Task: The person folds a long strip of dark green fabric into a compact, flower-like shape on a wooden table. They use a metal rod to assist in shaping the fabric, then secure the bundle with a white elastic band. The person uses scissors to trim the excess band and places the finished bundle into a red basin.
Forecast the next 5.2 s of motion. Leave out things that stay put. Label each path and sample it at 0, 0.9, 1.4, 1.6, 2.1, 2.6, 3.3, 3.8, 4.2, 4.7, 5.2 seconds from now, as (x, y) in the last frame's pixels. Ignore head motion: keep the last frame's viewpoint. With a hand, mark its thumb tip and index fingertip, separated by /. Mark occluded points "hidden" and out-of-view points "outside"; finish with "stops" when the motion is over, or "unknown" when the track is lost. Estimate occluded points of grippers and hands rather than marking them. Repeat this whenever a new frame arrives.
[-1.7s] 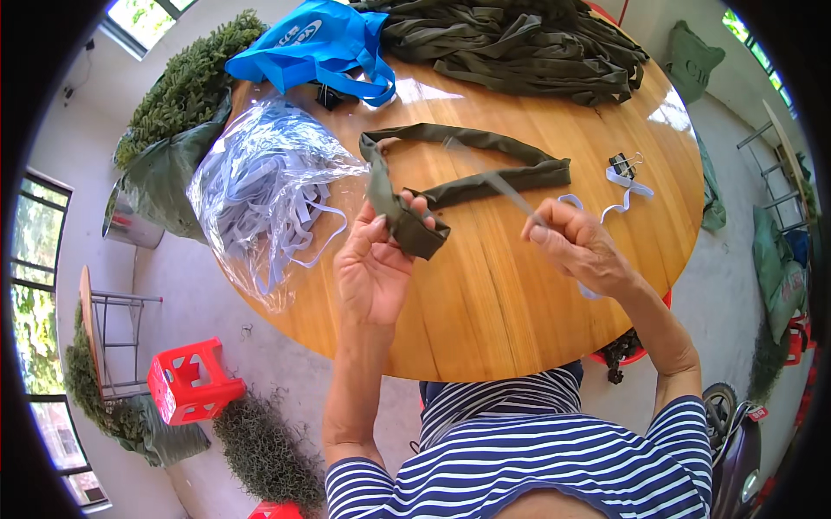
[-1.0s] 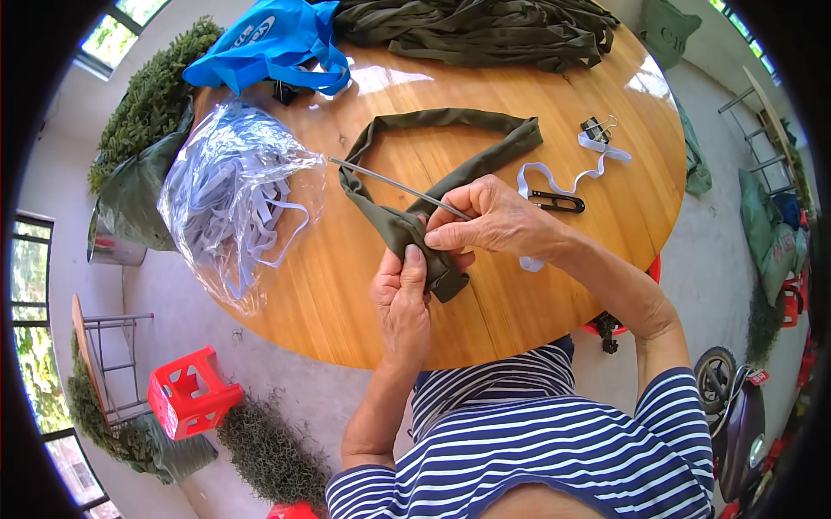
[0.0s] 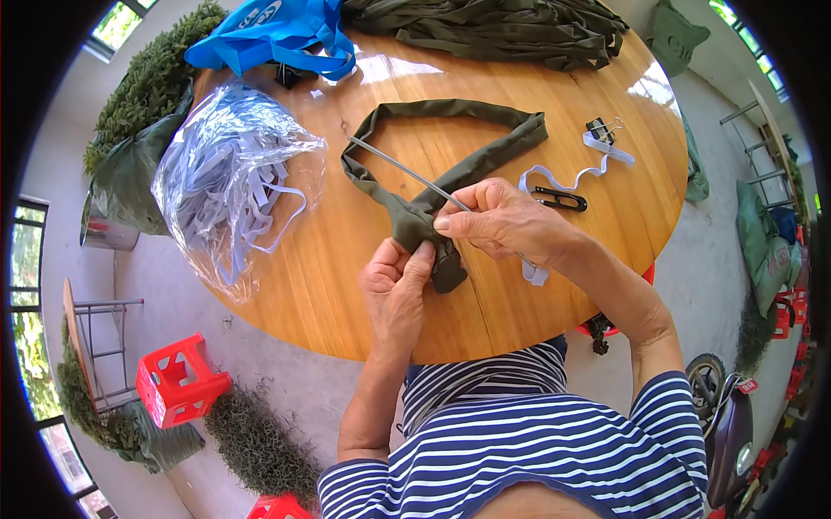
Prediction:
dark green fabric strip: (415, 221) (380, 214) (432, 215) (432, 221) (423, 219) (437, 220) (437, 227) (433, 216) (430, 227) (432, 215) (440, 219)
thin metal rod: (413, 175) (456, 240) (476, 261) (483, 269) (500, 289) hidden hidden hidden hidden hidden hidden
white elastic band with binder clip: (548, 174) (562, 186) (557, 188) (556, 188) (558, 192) (562, 193) (564, 196) (562, 193) (562, 195) (557, 188) (555, 184)
left hand: (428, 245)/(430, 236) (377, 229)/(381, 211) (466, 262)/(462, 230) (456, 258)/(454, 231) (420, 231)/(435, 218) (417, 232)/(455, 224) (387, 210)/(424, 198) (447, 242)/(460, 238) (401, 210)/(434, 207) (434, 227)/(463, 228) (448, 241)/(471, 246)
right hand: (440, 222)/(450, 237) (515, 268)/(476, 243) (485, 249)/(462, 219) (480, 258)/(458, 218) (500, 277)/(491, 219) (499, 301)/(489, 253) (511, 316)/(501, 269) (495, 299)/(488, 243) (505, 310)/(493, 260) (494, 289)/(489, 238) (490, 279)/(483, 228)

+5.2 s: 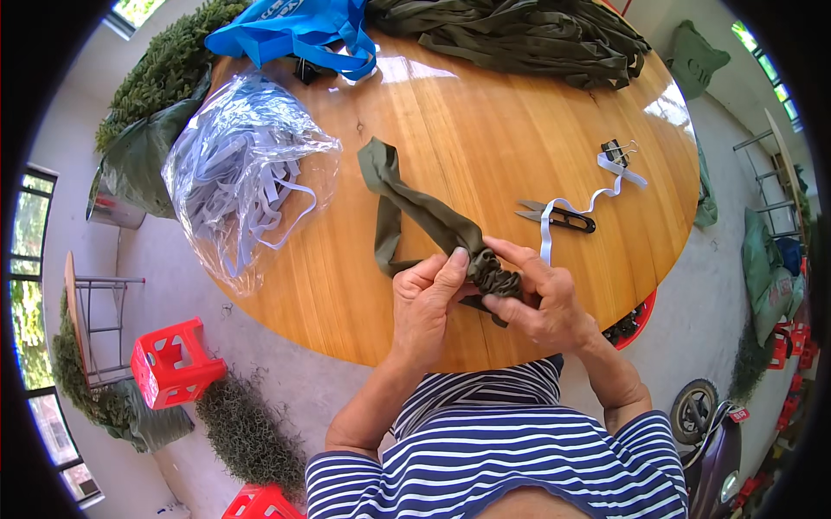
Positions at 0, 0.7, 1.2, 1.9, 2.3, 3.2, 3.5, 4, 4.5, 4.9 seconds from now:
dark green fabric strip: (449, 231) (436, 232) (374, 247) (402, 234) (410, 257) (435, 251) (444, 245) (441, 255) (459, 254) (442, 266)
white elastic band with binder clip: (566, 205) (575, 221) (594, 206) (603, 220) (604, 217) (611, 233) (619, 234) (614, 241) (596, 234) (593, 234)
left hand: (456, 254)/(477, 260) (399, 196)/(431, 204) (248, 200)/(278, 182) (347, 214)/(377, 205) (290, 217)/(321, 203) (367, 220)/(399, 208) (437, 253)/(459, 248) (355, 219)/(366, 192) (448, 258)/(449, 236) (365, 230)/(387, 223)
right hand: (494, 295)/(491, 243) (496, 297)/(473, 279) (526, 303)/(519, 294) (498, 302)/(477, 263) (536, 310)/(527, 280) (494, 293)/(476, 257) (491, 293)/(482, 230) (512, 310)/(487, 268) (492, 295)/(483, 241) (502, 311)/(482, 272)

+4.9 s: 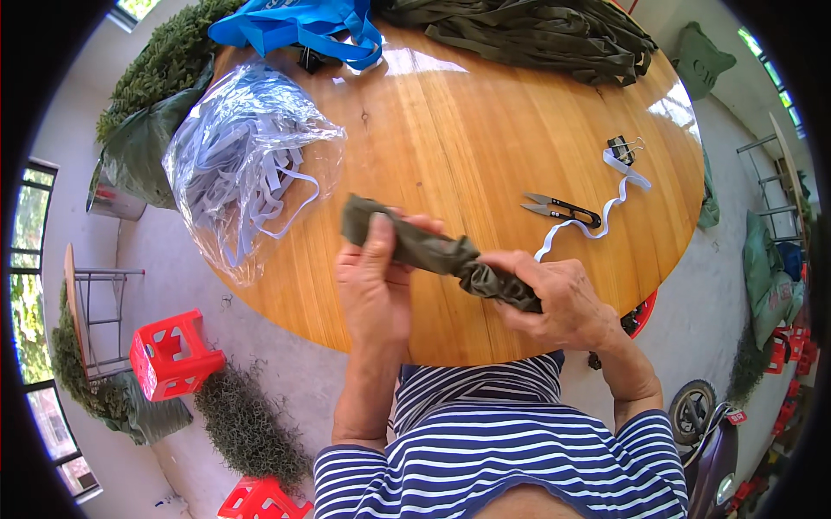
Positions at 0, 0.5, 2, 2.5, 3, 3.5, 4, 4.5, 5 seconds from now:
dark green fabric strip: (448, 257) (432, 261) (394, 270) (413, 263) (412, 252) (420, 262) (429, 238) (456, 273) (459, 266)
white elastic band with binder clip: (600, 228) (599, 228) (537, 191) (530, 182) (530, 185) (534, 187) (546, 178) (540, 195) (538, 201)
left hand: (371, 218)/(393, 212) (293, 203)/(334, 186) (252, 200)/(282, 196) (274, 199)/(307, 194) (276, 203)/(310, 199) (316, 211)/(341, 185) (420, 248)/(443, 230) (360, 241)/(373, 212) (448, 265)/(464, 236)
right hand: (507, 304)/(487, 264) (518, 308)/(508, 263) (506, 316)/(478, 268) (509, 285)/(506, 260) (523, 288)/(520, 264) (482, 335)/(463, 223) (484, 278)/(458, 222) (522, 290)/(498, 270) (500, 306)/(481, 269)

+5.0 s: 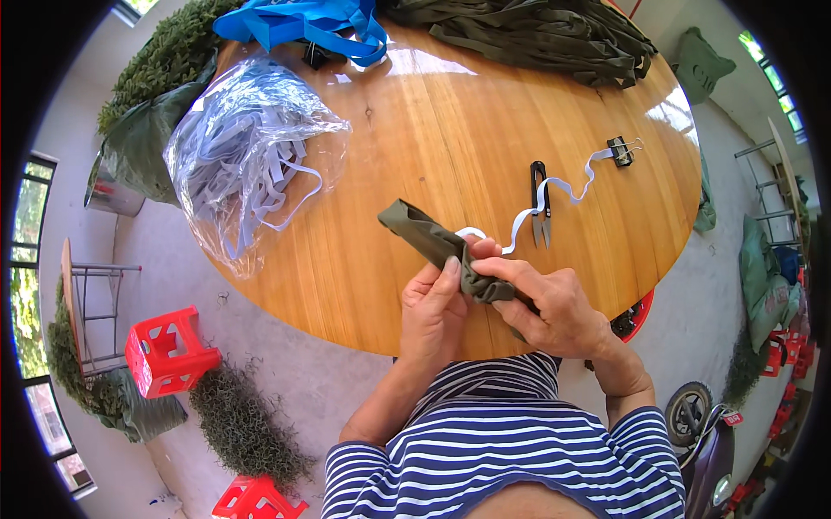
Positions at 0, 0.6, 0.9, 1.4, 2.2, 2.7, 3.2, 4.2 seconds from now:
dark green fabric strip: (461, 259) (464, 273) (444, 319) (523, 259) (494, 259) (486, 284) (495, 283) (503, 293)
white elastic band with binder clip: (540, 197) (540, 197) (556, 191) (598, 198) (550, 183) (556, 200) (554, 189) (544, 187)
left hand: (450, 259)/(466, 231) (434, 259)/(445, 233) (376, 247)/(416, 225) (401, 243)/(441, 226) (469, 257)/(479, 231) (437, 247)/(473, 229) (468, 258)/(489, 236) (489, 268)/(510, 247)
right hand: (502, 301)/(484, 262) (514, 326)/(490, 289) (490, 253)/(476, 178) (486, 175)/(467, 177) (507, 286)/(493, 228) (534, 312)/(509, 276) (506, 310)/(502, 255) (524, 318)/(517, 283)

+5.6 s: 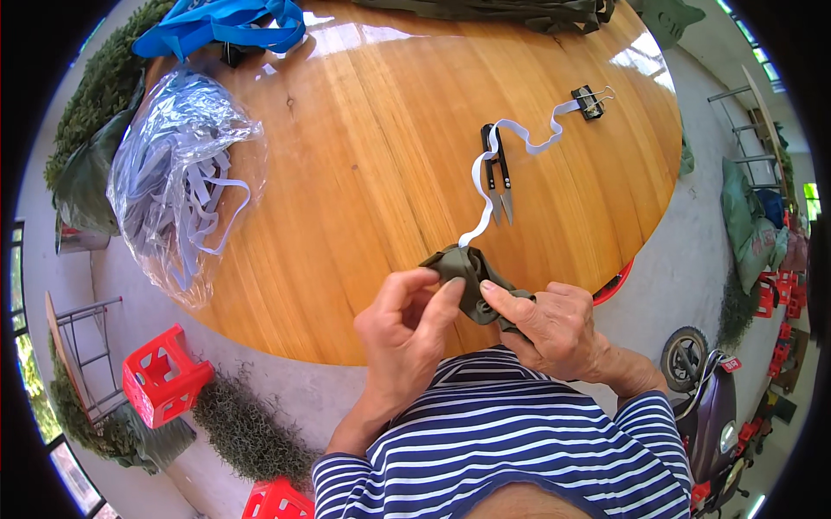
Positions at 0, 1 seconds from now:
left hand: (447, 281)/(442, 283) (458, 266)/(462, 258)

